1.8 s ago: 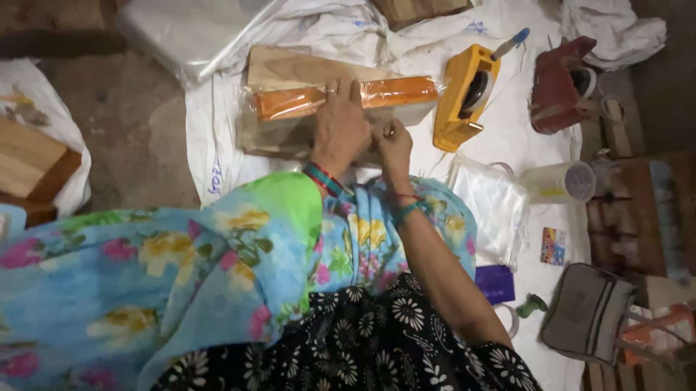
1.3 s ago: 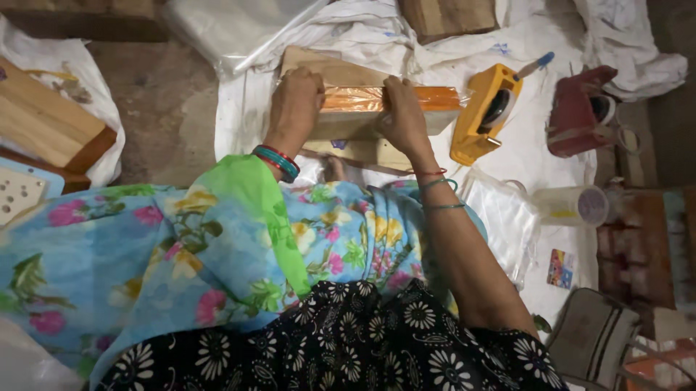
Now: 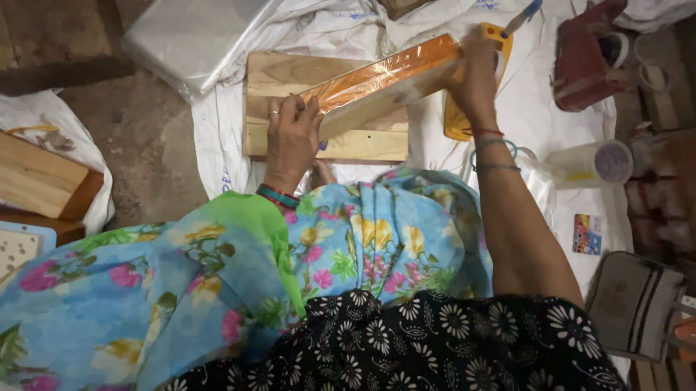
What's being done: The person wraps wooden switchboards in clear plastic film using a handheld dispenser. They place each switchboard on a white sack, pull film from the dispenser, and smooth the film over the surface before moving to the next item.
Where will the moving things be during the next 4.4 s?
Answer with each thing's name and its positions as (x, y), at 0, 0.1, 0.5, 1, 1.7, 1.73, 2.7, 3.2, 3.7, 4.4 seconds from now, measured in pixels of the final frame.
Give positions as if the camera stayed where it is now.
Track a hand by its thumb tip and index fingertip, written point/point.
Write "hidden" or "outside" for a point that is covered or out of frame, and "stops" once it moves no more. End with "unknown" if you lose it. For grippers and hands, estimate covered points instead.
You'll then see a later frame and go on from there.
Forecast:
orange-edged wooden switchboard in clear plastic: (376, 87) (374, 88) (363, 84) (358, 94) (364, 94) (363, 94) (378, 98) (359, 95) (356, 93) (353, 101)
left hand: (321, 119)/(317, 98) (317, 120)/(314, 101) (310, 122)/(305, 105) (288, 115)/(254, 92) (274, 121)/(228, 91) (276, 121)/(233, 90) (299, 134)/(303, 122) (295, 125)/(294, 107) (292, 128)/(293, 116) (295, 123)/(292, 113)
right hand: (445, 75)/(472, 31) (480, 73)/(511, 45) (478, 85)/(483, 83) (326, 126)/(319, 69) (314, 106)/(310, 98) (314, 106)/(311, 98) (326, 121)/(317, 107) (399, 93)/(400, 66) (490, 96)/(485, 96) (443, 123)/(443, 126)

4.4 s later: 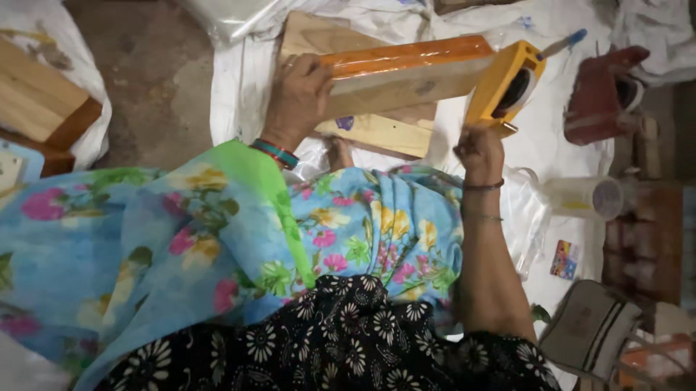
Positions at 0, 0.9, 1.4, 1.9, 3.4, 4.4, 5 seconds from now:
orange-edged wooden switchboard in clear plastic: (400, 74) (388, 71) (390, 81) (401, 75) (423, 78) (424, 75) (409, 85)
left hand: (331, 83)/(332, 71) (330, 99)/(333, 70) (338, 101)/(335, 74) (287, 82)/(272, 44) (402, 91)/(390, 58) (397, 85)/(400, 51) (386, 81)/(375, 72)
right hand: (474, 120)/(474, 122) (350, 73)/(360, 70) (361, 126)/(371, 132) (386, 121)/(393, 123) (490, 136)/(492, 136) (406, 72)/(428, 71) (401, 122)/(413, 124)

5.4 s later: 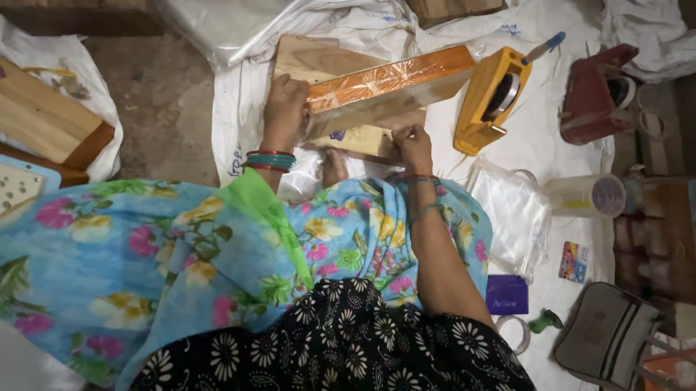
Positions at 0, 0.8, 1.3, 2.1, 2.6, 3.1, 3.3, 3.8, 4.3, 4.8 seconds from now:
orange-edged wooden switchboard in clear plastic: (388, 89) (328, 99) (322, 103) (309, 106) (320, 100) (311, 100) (313, 102) (314, 100) (312, 100) (316, 91)
left hand: (303, 84)/(295, 76) (228, 61)/(203, 32) (399, 98)/(381, 82) (398, 94)/(392, 71) (408, 94)/(392, 59) (392, 92)/(388, 23) (390, 92)/(386, 25) (391, 89)/(400, 53) (396, 84)/(391, 80) (353, 102)/(347, 52)
right hand: (394, 131)/(401, 136) (399, 133)/(406, 137) (398, 131)/(405, 135) (519, 112)/(517, 112) (513, 130)/(510, 132) (468, 101)/(464, 102) (419, 65)/(414, 66) (397, 76)/(412, 73) (401, 112)/(412, 116) (518, 97)/(519, 103)

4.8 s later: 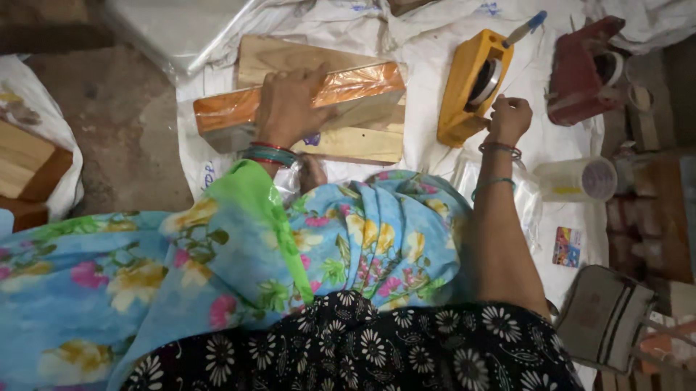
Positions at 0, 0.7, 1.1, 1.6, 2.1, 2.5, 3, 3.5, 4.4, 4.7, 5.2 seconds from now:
orange-edged wooden switchboard in clear plastic: (301, 106) (305, 109) (309, 104) (301, 104) (305, 110) (314, 103) (316, 107) (325, 100) (325, 100) (323, 105) (415, 74)
left hand: (336, 115)/(325, 67) (342, 110)/(320, 71) (346, 107)/(327, 65) (346, 93)/(332, 68) (347, 94)/(351, 65) (354, 90)/(355, 77) (355, 93)/(351, 80) (354, 359)/(418, 290) (373, 317)/(370, 307) (379, 291)/(388, 282) (377, 295)/(388, 278)
right hand: (500, 97)/(502, 103) (493, 135)/(490, 139) (445, 144)/(447, 145) (378, 76)/(374, 80) (363, 72)/(373, 71) (369, 85)/(381, 81) (364, 126)/(376, 130) (379, 126)/(386, 128) (285, 135)/(279, 77) (260, 147)/(236, 116) (447, 95)/(486, 11)

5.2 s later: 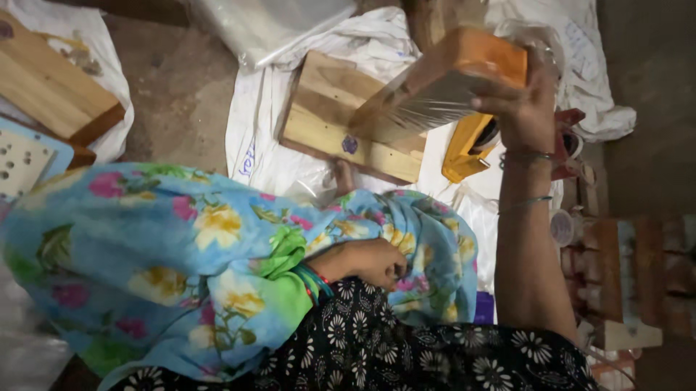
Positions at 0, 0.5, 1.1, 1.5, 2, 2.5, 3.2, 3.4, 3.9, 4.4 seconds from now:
orange-edged wooden switchboard in clear plastic: (444, 89) (453, 87) (457, 57) (462, 57) (420, 74) (415, 80) (414, 89) (413, 90) (407, 97) (421, 93)
left hand: (391, 291)/(399, 276) (496, 115)/(550, 45) (498, 48)/(509, 33) (508, 50)/(506, 25) (434, 56)/(425, 30) (466, 40)/(462, 17) (430, 119)/(396, 43) (421, 102)/(423, 46) (432, 63)/(436, 51) (439, 54)/(457, 39)
right hand: (479, 106)/(514, 42) (498, 80)/(505, 38) (502, 66)/(514, 52) (513, 47)/(512, 31) (485, 72)/(486, 38) (560, 55)/(563, 49) (439, 107)/(465, 50) (457, 108)/(459, 53) (455, 72)/(458, 56) (475, 61)/(472, 41)

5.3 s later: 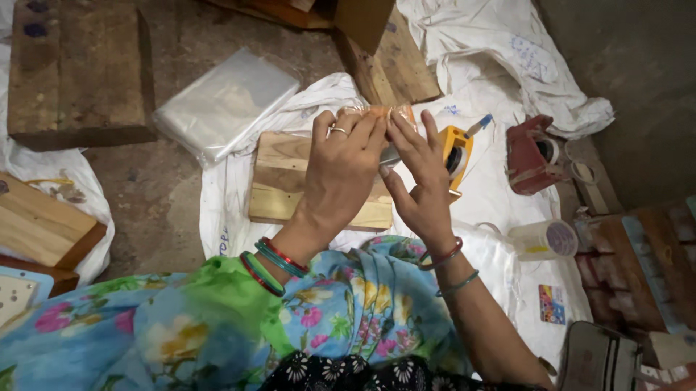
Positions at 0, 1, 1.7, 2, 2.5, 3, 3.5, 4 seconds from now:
orange-edged wooden switchboard in clear plastic: (364, 150) (374, 163) (353, 158) (349, 160) (341, 158) (338, 156) (367, 167) (369, 152)
left hand: (381, 143)/(382, 117) (383, 158)/(380, 146) (383, 156)/(377, 139) (379, 160)/(368, 158) (371, 157)/(367, 146) (372, 153)/(364, 139) (372, 166)/(337, 103) (358, 154)/(332, 104)
right hand: (386, 168)/(387, 122) (459, 186)/(458, 189) (445, 160)/(436, 171) (395, 117)/(389, 121) (384, 137)/(397, 133) (373, 191)/(375, 185) (470, 185)/(470, 186) (458, 178)/(456, 183)

